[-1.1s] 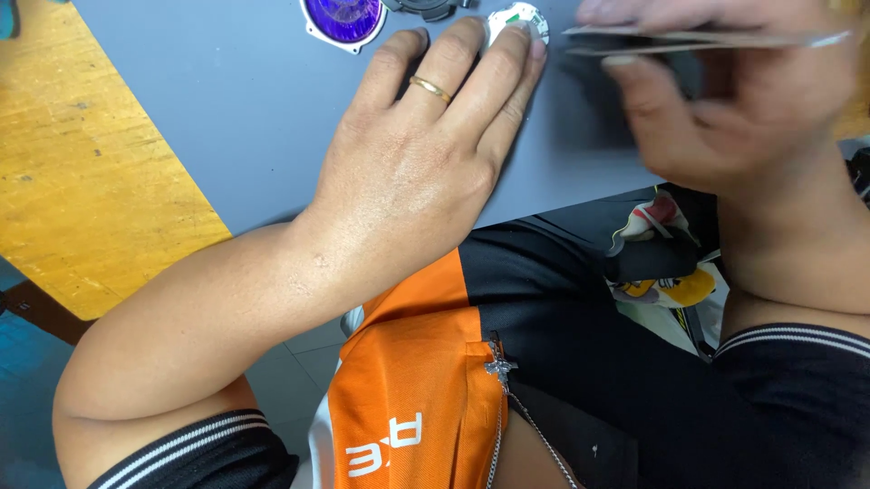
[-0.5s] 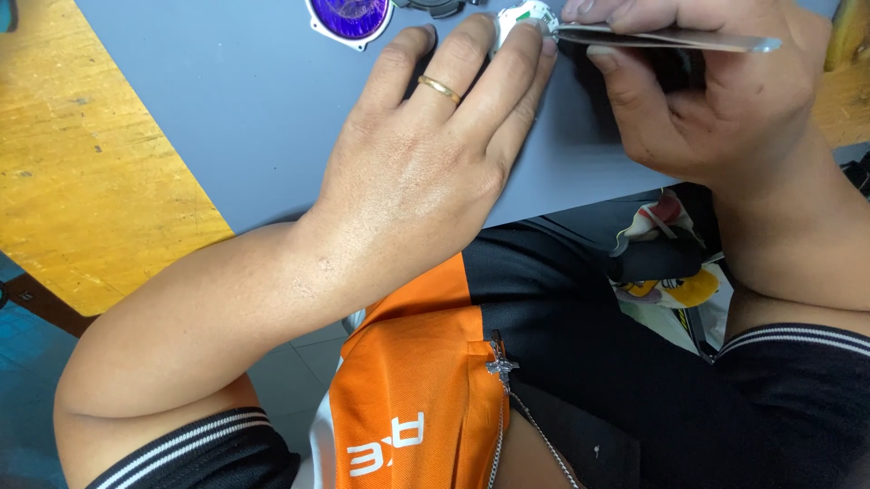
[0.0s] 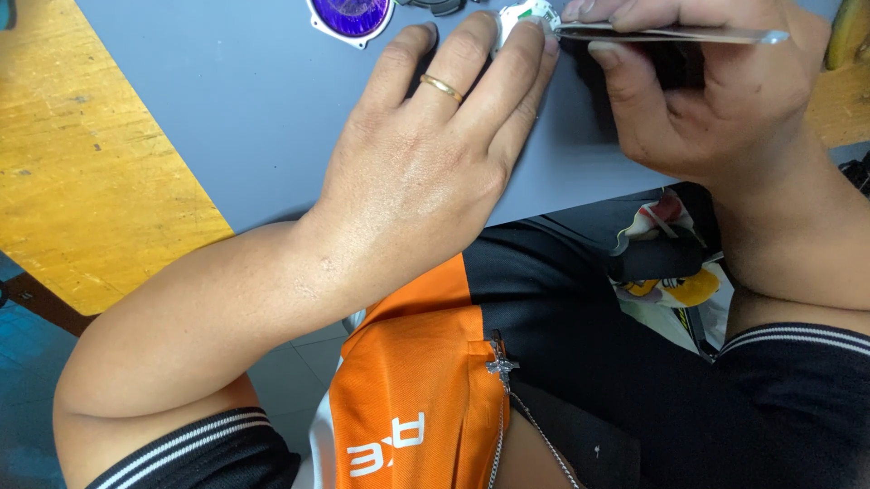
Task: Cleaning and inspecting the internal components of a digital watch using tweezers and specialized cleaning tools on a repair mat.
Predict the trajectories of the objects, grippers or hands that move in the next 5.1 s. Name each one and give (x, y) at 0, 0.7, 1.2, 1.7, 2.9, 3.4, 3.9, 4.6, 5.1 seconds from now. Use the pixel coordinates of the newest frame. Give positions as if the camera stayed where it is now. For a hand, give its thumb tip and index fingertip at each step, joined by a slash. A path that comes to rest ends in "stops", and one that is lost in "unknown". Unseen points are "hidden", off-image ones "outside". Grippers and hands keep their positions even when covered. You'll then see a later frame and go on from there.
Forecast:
pointed steel tweezers: (672, 33) (664, 41) (649, 72) (671, 38) (644, 76) hidden hidden (663, 57) (656, 74)
right hand: (596, 37)/(607, 18) (597, 43)/(619, 14) (590, 56)/(597, 50) (604, 49)/(627, 18) (590, 64)/(612, 43) unknown

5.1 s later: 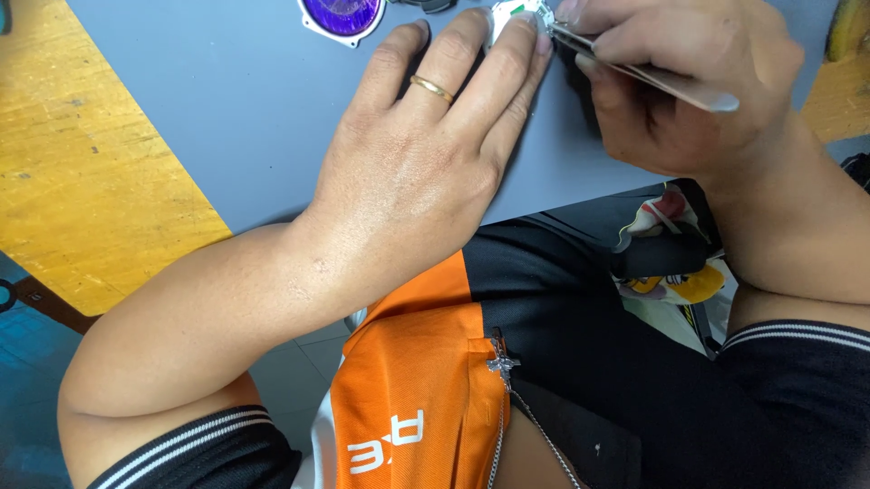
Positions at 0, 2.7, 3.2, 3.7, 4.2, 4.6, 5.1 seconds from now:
flat metal tweezers with screwed tips: hidden hidden hidden hidden outside (611, 10) (602, 20)
left hand: (497, 107)/(540, 27) (456, 73)/(509, 5) (458, 82)/(510, 14) (515, 122)/(533, 38) (548, 40)/outside (544, 36)/(527, 5) (544, 38)/(531, 11)

